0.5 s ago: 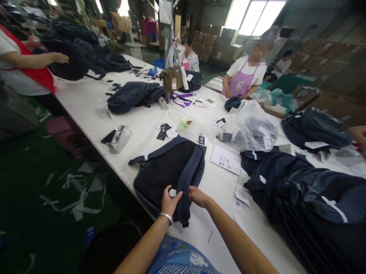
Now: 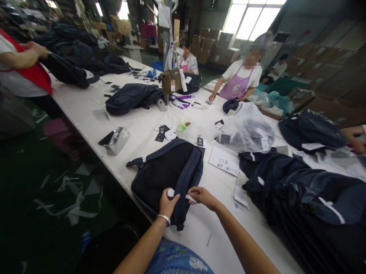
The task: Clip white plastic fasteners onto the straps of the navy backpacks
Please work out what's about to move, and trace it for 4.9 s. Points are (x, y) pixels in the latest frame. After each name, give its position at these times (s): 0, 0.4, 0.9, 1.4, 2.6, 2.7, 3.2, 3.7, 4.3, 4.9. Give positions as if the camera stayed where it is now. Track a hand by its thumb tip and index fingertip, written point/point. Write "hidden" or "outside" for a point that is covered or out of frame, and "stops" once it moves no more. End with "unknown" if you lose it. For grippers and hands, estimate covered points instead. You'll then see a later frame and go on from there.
left hand: (179, 194)/(173, 189) (179, 197)/(176, 195) (176, 195)/(177, 193) (176, 196)/(176, 194) (176, 197)/(176, 197) (175, 195)/(175, 194) (175, 194)/(173, 193) (176, 195)/(175, 195) (175, 197)/(175, 196) (171, 193)/(172, 191)
right hand: (189, 195)/(188, 194) (181, 195)/(180, 195) (179, 194)/(179, 195) (178, 195)/(178, 196) (178, 196)/(176, 198) (178, 196)/(176, 197) (181, 195)/(178, 193) (178, 196)/(178, 198) stops

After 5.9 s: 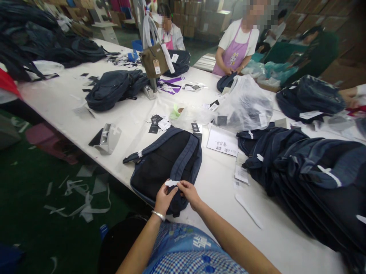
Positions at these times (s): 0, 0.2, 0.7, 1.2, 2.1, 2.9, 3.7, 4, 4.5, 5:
navy backpack: (166, 164) (167, 164) (166, 166) (165, 166) (163, 157) stops
white strap fastener: (172, 183) (174, 183) (190, 188) (182, 188) (180, 183) stops
left hand: (176, 186)/(172, 180) (175, 182)/(174, 181) (176, 184)/(175, 177) (175, 178)/(175, 173) (138, 163)/(143, 163) (138, 172)/(142, 171) (149, 160)/(154, 160) (145, 166)/(152, 159) (145, 162)/(151, 160) (147, 163)/(151, 162)
right hand: (178, 183)/(177, 185) (179, 183)/(178, 188) (192, 185)/(191, 188) (185, 193)/(183, 184) (147, 160)/(146, 166) (144, 169)/(146, 167) (151, 161)/(150, 162) (143, 164)/(147, 164) stops

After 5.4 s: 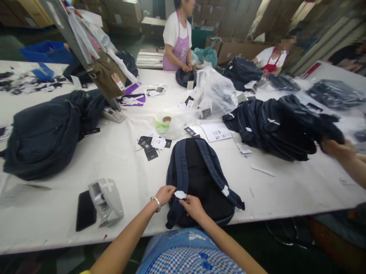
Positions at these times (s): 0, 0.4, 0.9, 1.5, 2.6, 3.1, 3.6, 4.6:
navy backpack: (197, 181) (199, 183) (196, 174) (203, 176) (210, 194) (215, 196) (219, 198) (225, 200)
left hand: (177, 189)/(177, 196) (179, 193)/(176, 189) (178, 182)/(176, 172) (191, 198)/(192, 187) (218, 210)/(217, 193) (226, 205)/(221, 193) (229, 209)/(225, 199) (233, 211)/(236, 200)
right hand: (180, 200)/(180, 201) (204, 199)/(200, 194) (215, 216)/(211, 198) (223, 198)/(218, 190) (224, 203)/(234, 193) (229, 203)/(237, 194) (229, 202)/(237, 192) (238, 206)/(239, 200)

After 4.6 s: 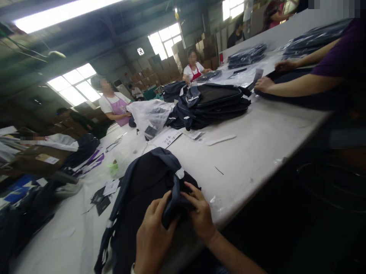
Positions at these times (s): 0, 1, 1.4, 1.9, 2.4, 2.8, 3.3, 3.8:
left hand: (175, 212)/(171, 193) (178, 221)/(177, 198) (161, 225)/(162, 200) (172, 229)/(174, 207) (172, 229)/(174, 207) (171, 230)/(172, 208) (171, 230)/(170, 201) (180, 237)/(179, 211)
right hand: (185, 201)/(180, 191) (201, 200)/(203, 184) (195, 200)/(191, 188) (195, 200)/(186, 195) unknown

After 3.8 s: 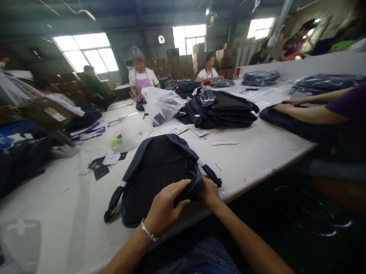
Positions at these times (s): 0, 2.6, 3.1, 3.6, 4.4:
navy backpack: (160, 175) (150, 184) (160, 184) (165, 180) (175, 173)
right hand: (190, 188)/(192, 175) (191, 191)/(193, 177) (197, 181)/(207, 166) (200, 184)/(203, 171) (202, 186)/(212, 170)

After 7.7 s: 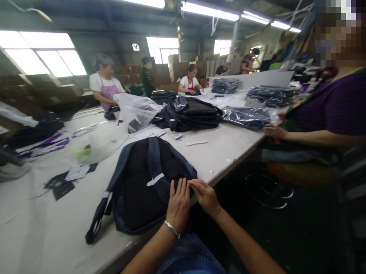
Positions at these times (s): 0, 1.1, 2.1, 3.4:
navy backpack: (152, 183) (134, 185) (133, 189) (142, 188)
left hand: (188, 199)/(194, 185) (125, 217)/(101, 210) (109, 218)/(107, 207) (146, 225)/(152, 207)
right hand: (197, 187)/(190, 181) (157, 196)/(152, 182) (159, 200)/(153, 186) (192, 194)/(188, 184)

